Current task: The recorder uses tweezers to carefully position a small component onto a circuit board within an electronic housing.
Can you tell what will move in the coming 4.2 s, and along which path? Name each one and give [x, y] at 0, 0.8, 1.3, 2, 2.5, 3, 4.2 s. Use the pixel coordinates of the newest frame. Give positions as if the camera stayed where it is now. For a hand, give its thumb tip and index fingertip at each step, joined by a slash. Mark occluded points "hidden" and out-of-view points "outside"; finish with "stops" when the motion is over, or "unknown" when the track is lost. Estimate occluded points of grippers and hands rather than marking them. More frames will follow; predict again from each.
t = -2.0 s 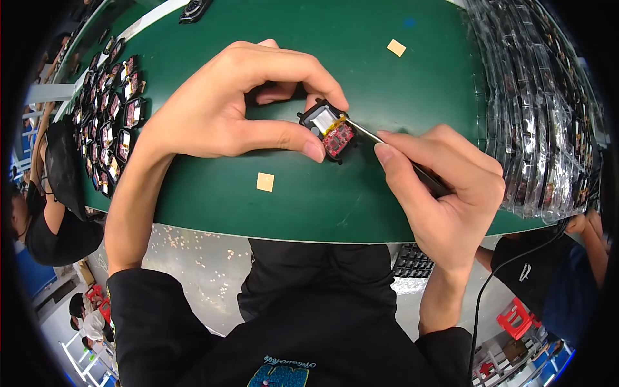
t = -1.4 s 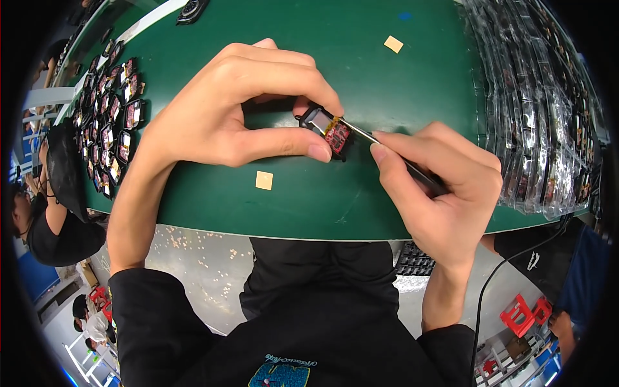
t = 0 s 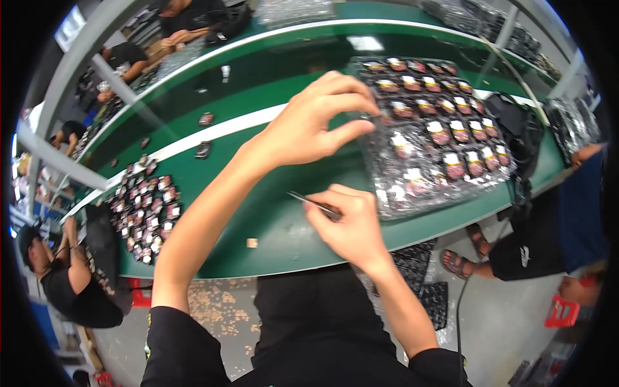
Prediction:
black watch housing with red circuit board: [206, 119] [248, 139] [266, 191] [270, 199] [271, 203] [271, 206] [277, 209]
left hand: [365, 130]/[373, 113] [251, 153]/[254, 132] [275, 219]/[282, 186] [277, 232]/[285, 194] [274, 231]/[283, 198] stops

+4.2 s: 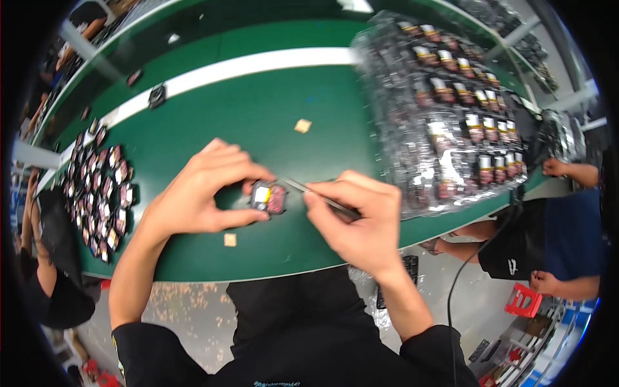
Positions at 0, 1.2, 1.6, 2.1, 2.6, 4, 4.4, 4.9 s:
black watch housing with red circuit board: [268, 197] [450, 124] stops
black watch housing with red circuit board: hidden [142, 68] [142, 68] [161, 65] [174, 60] [271, 199] stops
left hand: [261, 219]/[269, 181] [172, 85]/[162, 76] [158, 90]/[144, 81] [167, 71]/[165, 57] [170, 82]/[162, 62] [262, 227]/[274, 180] [257, 227]/[269, 178] [259, 222]/[266, 177]

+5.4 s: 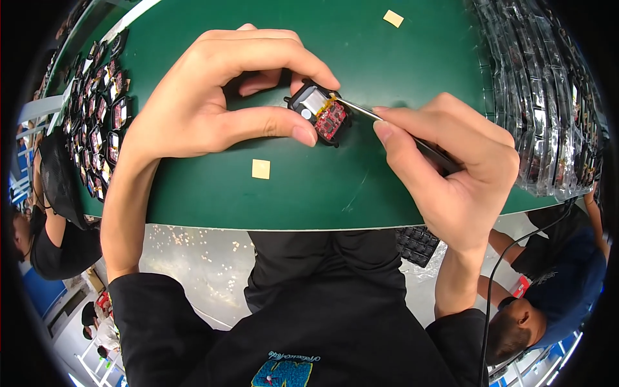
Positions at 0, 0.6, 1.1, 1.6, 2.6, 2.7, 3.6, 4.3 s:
metal tweezers: [398, 132] [396, 134] [396, 135] [396, 139] [393, 110] [392, 109] [412, 115] [416, 129]
black watch housing with red circuit board: [318, 112] [319, 115] [318, 116] [317, 117] [582, 171] [585, 172] [585, 172] hidden
black watch housing with red circuit board: hidden hidden hidden hidden hidden hidden outside [292, 40]
left hand: [296, 153]/[320, 85] [298, 163]/[317, 92] [296, 161]/[319, 95] [295, 158]/[321, 91] [547, 143]/[574, 134] [543, 117]/[573, 124] [296, 57]/outside [306, 118]/[331, 57]
right hand: [390, 131]/[383, 112] [387, 132]/[380, 116] [386, 133]/[379, 116] [388, 133]/[384, 119] [385, 108]/[384, 89] [384, 107]/[382, 89] [402, 111]/[404, 97] [403, 126]/[407, 108]

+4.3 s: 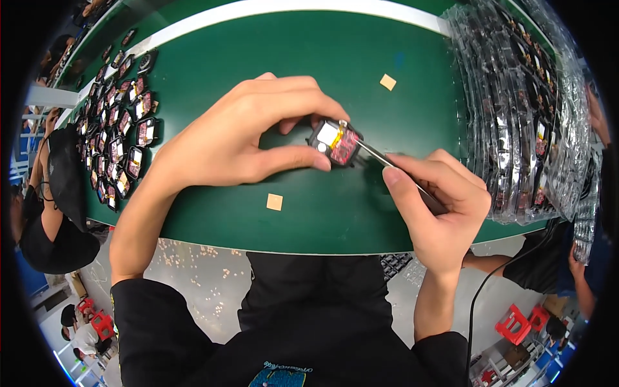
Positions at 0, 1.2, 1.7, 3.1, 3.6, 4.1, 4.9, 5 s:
metal tweezers: [399, 173] [388, 168] [388, 172] [386, 172] stops
black watch housing with red circuit board: [335, 141] [339, 154] [333, 161] [334, 168] stops
left hand: [313, 162]/[337, 114] [314, 176]/[337, 127] [307, 183]/[336, 134] [307, 184]/[330, 133] [312, 188]/[329, 136] [302, 183]/[324, 134] [304, 183]/[320, 137] [304, 183]/[320, 137]
right hand: [389, 171]/[393, 157] [382, 165]/[380, 147] [380, 170]/[376, 156] [381, 171]/[377, 157] [382, 175]/[376, 162] [382, 173]/[378, 164] [374, 173]/[372, 164] [375, 174]/[372, 163]

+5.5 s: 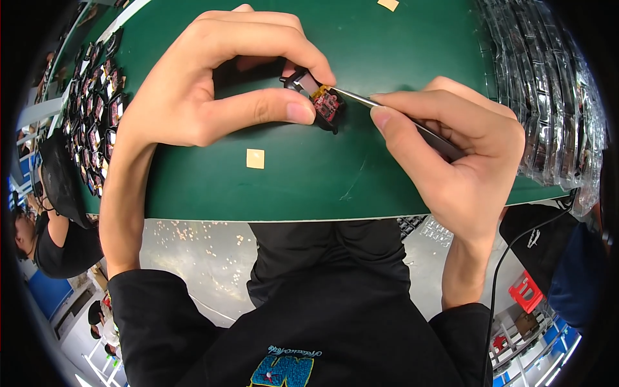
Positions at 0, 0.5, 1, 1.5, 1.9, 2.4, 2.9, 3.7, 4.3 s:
metal tweezers: [397, 117] [393, 122] [402, 112] [395, 118] [401, 116] [397, 116] [397, 118] [409, 118] [406, 103]
black watch housing with red circuit board: [316, 99] [314, 99] [317, 97] [317, 93] [317, 93] [321, 92] [317, 97] [314, 102] [300, 6]
left hand: [293, 133]/[311, 77] [294, 137]/[313, 77] [293, 137]/[315, 68] [298, 132]/[312, 65] [298, 129]/[313, 64] [296, 128]/[317, 67] [289, 130]/[311, 67] [284, 142]/[319, 76] [306, 42]/outside
right hand: [388, 114]/[380, 100] [387, 118]/[381, 104] [393, 114]/[389, 98] [387, 113]/[381, 97] [390, 111]/[387, 94] [389, 108]/[383, 89] [387, 115]/[382, 99] [398, 118]/[394, 105] [396, 98]/[395, 80]

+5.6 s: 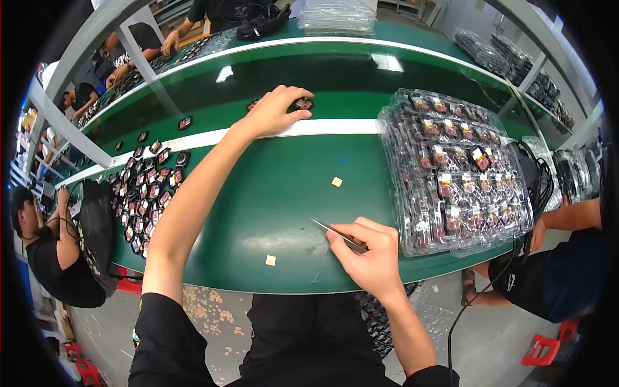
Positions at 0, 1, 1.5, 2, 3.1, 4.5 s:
black watch housing with red circuit board: [303, 104] [306, 224] [308, 227] [309, 225] [305, 232] [458, 129]
left hand: [307, 114]/[309, 97] [298, 245]/[313, 210] [299, 250]/[316, 213] [304, 246]/[311, 212] [298, 252]/[309, 224] [446, 124]/[451, 110]

